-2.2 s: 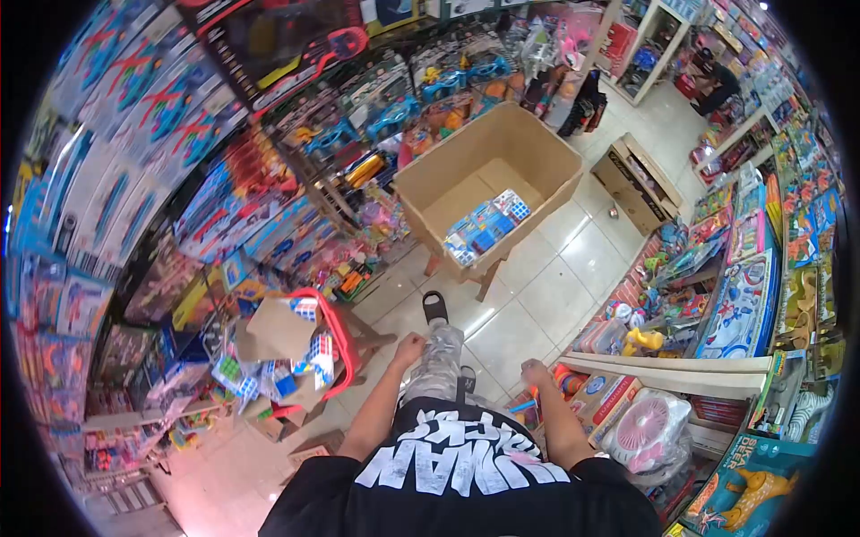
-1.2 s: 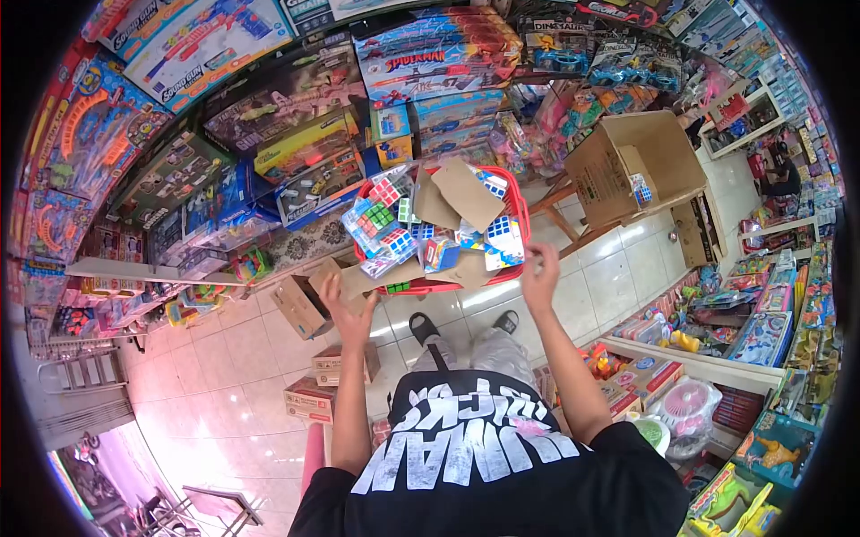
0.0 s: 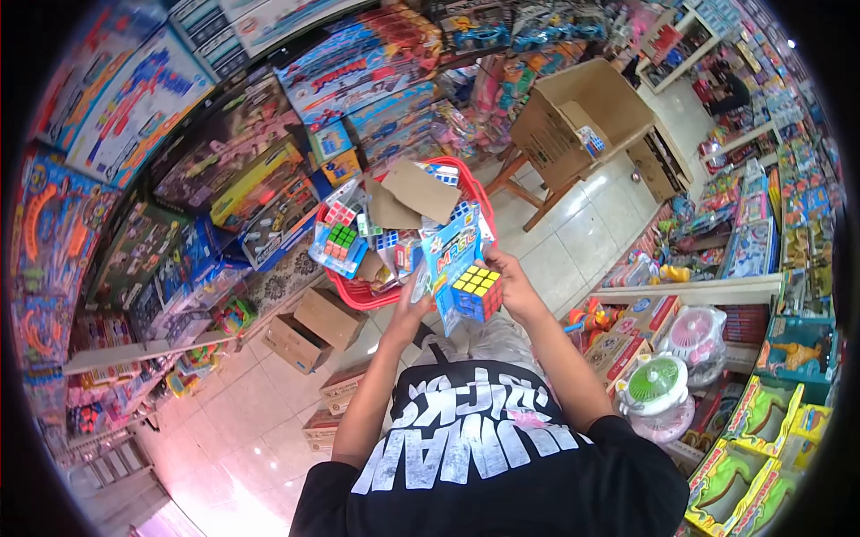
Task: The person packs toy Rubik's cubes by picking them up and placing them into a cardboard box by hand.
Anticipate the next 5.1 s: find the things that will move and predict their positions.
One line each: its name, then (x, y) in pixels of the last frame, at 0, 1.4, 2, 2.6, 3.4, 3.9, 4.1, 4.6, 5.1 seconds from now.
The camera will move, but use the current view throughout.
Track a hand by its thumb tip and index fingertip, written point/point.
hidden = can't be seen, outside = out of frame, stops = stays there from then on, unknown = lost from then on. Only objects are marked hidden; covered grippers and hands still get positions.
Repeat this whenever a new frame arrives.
white carded cube pack with red and green faces: (419, 285) (599, 188) (575, 110) (541, 160) (545, 151) (558, 138) stops
blue Magic cube pack with red face: (461, 273) (626, 182) (613, 102) (563, 136) stops
left hand: (426, 294)/(423, 263) (604, 165)/(607, 174) (580, 119)/(563, 104) (552, 163)/(530, 140) (552, 155)/(533, 140) (557, 99)/(550, 96) (535, 120)/(528, 112) (481, 232)/(480, 233) (484, 357)/(475, 359)
right hand: (474, 267)/(467, 253) (653, 185)/(637, 181) (614, 95)/(616, 104) (563, 130)/(573, 146) (562, 139)/(566, 143) (650, 124)/(646, 126) (632, 155)/(630, 156) (583, 220)/(581, 223) (590, 309)/(589, 316)

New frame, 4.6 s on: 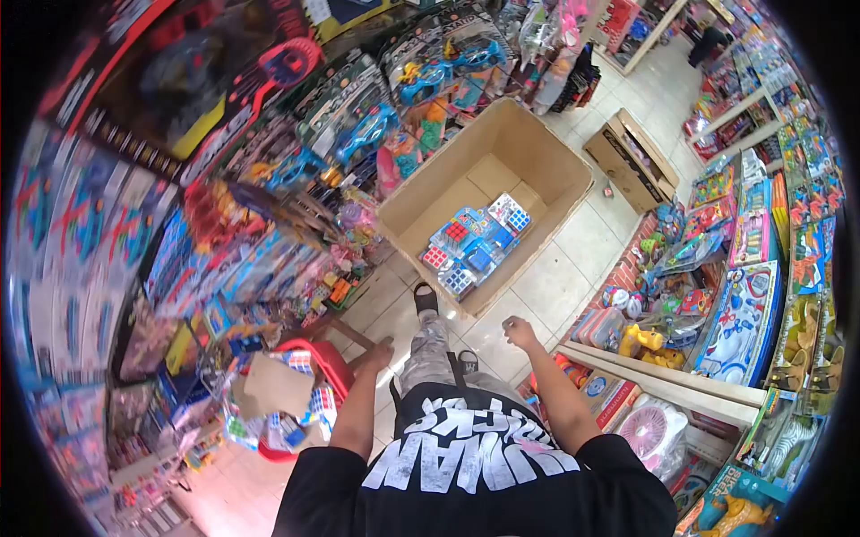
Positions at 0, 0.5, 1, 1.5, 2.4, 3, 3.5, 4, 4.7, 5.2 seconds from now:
blue Magic cube pack with white face: hidden hidden hidden (277, 435) (272, 467) (283, 467) (399, 468) (478, 423) (490, 255) (487, 198)
small wrapped cube with blue face: hidden hidden hidden hidden (288, 434) (311, 475) (408, 459) (494, 412) (498, 237) (496, 187)
left hand: (391, 351)/(393, 348) (409, 464)/(404, 462) (320, 473)/(320, 469) (295, 442)/(282, 430) (277, 479)/(271, 468) (286, 478)/(270, 458) (399, 465)/(394, 443) (476, 404)/(469, 394) (491, 233)/(480, 221) (494, 182)/(484, 182)
right hand: (501, 328)/(501, 328) (523, 409)/(525, 413) (446, 367)/(448, 367) (297, 408)/(284, 394) (287, 445)/(283, 420) (313, 487)/(310, 460) (407, 471)/(406, 447) (489, 424)/(491, 397) (507, 246)/(508, 244) (498, 184)/(510, 199)

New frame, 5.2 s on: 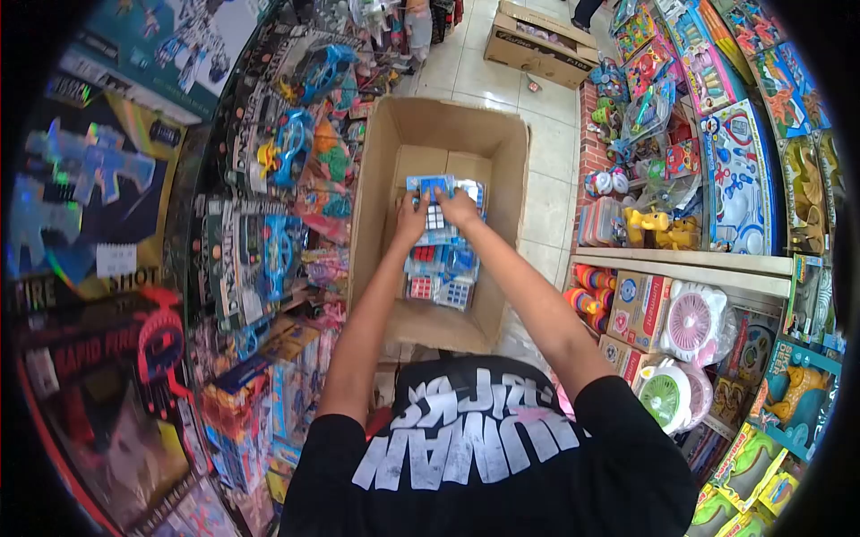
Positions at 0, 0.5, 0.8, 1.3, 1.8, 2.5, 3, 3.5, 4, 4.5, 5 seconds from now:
blue Magic cube pack with green face: (368, 517) (368, 517) (368, 517) (368, 517) (368, 517) (368, 517) (368, 517) (373, 518) outside (394, 535) outside
white carded cube pack with white face: hidden hidden hidden hidden hidden hidden hidden hidden hidden (345, 520) outside
left hand: (428, 194)/(417, 194) (429, 202)/(423, 200) (437, 217)/(427, 202) (423, 214)/(417, 197) (354, 343)/(351, 343) (479, 436)/(483, 436) (450, 499)/(450, 496) (379, 522)/(378, 520) outside outside outside
right hand: (433, 190)/(453, 192) (440, 200)/(447, 199) (442, 212)/(451, 217) (470, 185)/(469, 178) (496, 286)/(495, 277) (548, 325)/(548, 322) (439, 404)/(437, 399) (384, 533)/(368, 529) outside (342, 516)/(330, 519) outside

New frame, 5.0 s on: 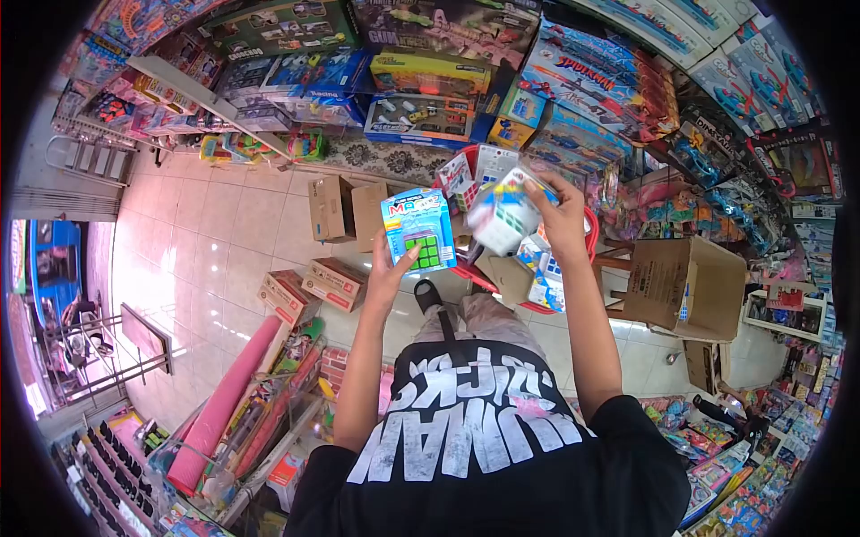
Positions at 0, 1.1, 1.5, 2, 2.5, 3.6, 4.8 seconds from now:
blue Magic cube pack with green face: (418, 232) (589, 379) (634, 401) (702, 342) (715, 292) (658, 263) (669, 266)
white carded cube pack with white face: (508, 211) (603, 371) (647, 385) (700, 349) (731, 303) (677, 281) (680, 270)
left hand: (416, 249)/(398, 222) (599, 360)/(588, 338) (637, 368)/(633, 367) (694, 331)/(687, 326) (723, 290)/(709, 280) (648, 270)/(651, 247) (666, 263)/(672, 256)
right hand: (528, 186)/(526, 181) (622, 348)/(623, 341) (667, 384)/(673, 368) (706, 366)/(702, 360) (727, 309)/(717, 309) (672, 282)/(667, 292) (668, 283)/(670, 284)

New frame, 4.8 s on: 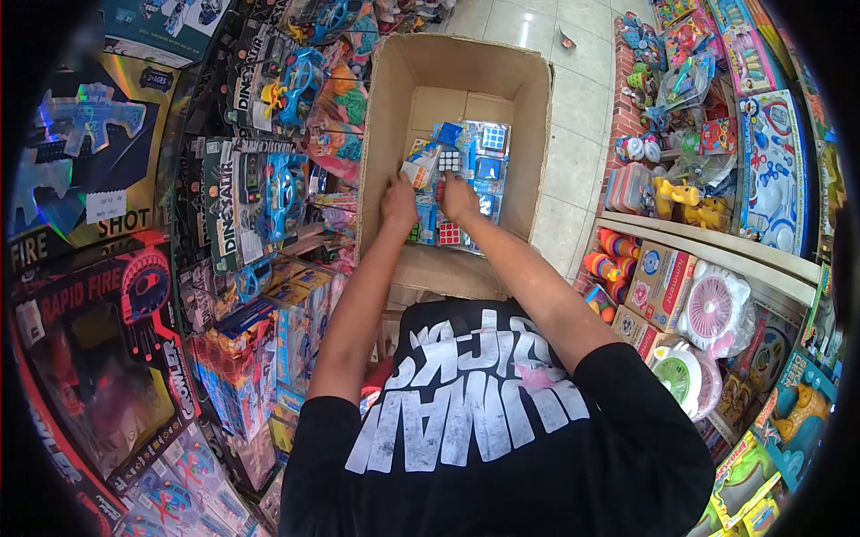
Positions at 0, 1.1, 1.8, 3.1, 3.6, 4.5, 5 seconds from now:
white carded cube pack with white face: (422, 169) (416, 186) stops
white carded cube pack with blue face: (422, 427) (422, 427) (422, 427) (422, 427) (419, 431) (386, 469) (381, 456)
white carded cube pack with red face: (395, 421) (395, 421) (395, 421) (395, 421) (395, 421) (398, 418) (429, 444)
left hand: (412, 201)/(402, 183) (418, 210)/(427, 185) (360, 242)/(356, 240) (406, 477)/(406, 470) (410, 459)/(402, 454) (394, 483)/(385, 471) (384, 473)/(375, 456)
right hand: (442, 195)/(445, 182) (451, 206)/(449, 184) (499, 187)/(495, 180) (505, 330)/(504, 329) (417, 438)/(396, 433) (413, 435)/(408, 430) (446, 460)/(446, 446)

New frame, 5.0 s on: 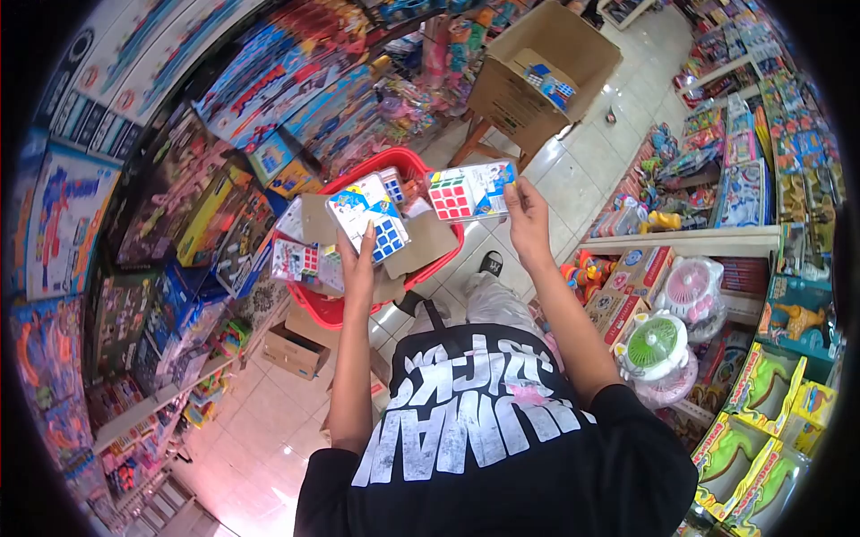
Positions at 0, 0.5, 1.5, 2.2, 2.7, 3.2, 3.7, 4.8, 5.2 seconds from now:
white carded cube pack with blue face: (368, 219) (511, 229) (530, 95) (517, 65) (508, 81) (509, 77) (509, 76) (519, 62) (519, 62)
white carded cube pack with red face: (470, 191) (557, 219) (591, 80) (563, 44) (528, 59) stops
left hand: (366, 228)/(359, 216) (552, 222)/(536, 216) (574, 84)/(558, 78) (532, 58)/(516, 52) (524, 68)/(513, 62) (526, 76)/(514, 67) (522, 76)/(516, 67) (544, 36)/(539, 33) (459, 132)/(456, 134)
right hand: (506, 185)/(500, 186) (569, 182)/(564, 191) (598, 90)/(598, 95) (557, 41)/(556, 55) (528, 58)/(538, 71) (525, 57)/(542, 67) (526, 59)/(534, 57) (566, 36)/(567, 34) (589, 127)/(586, 128)

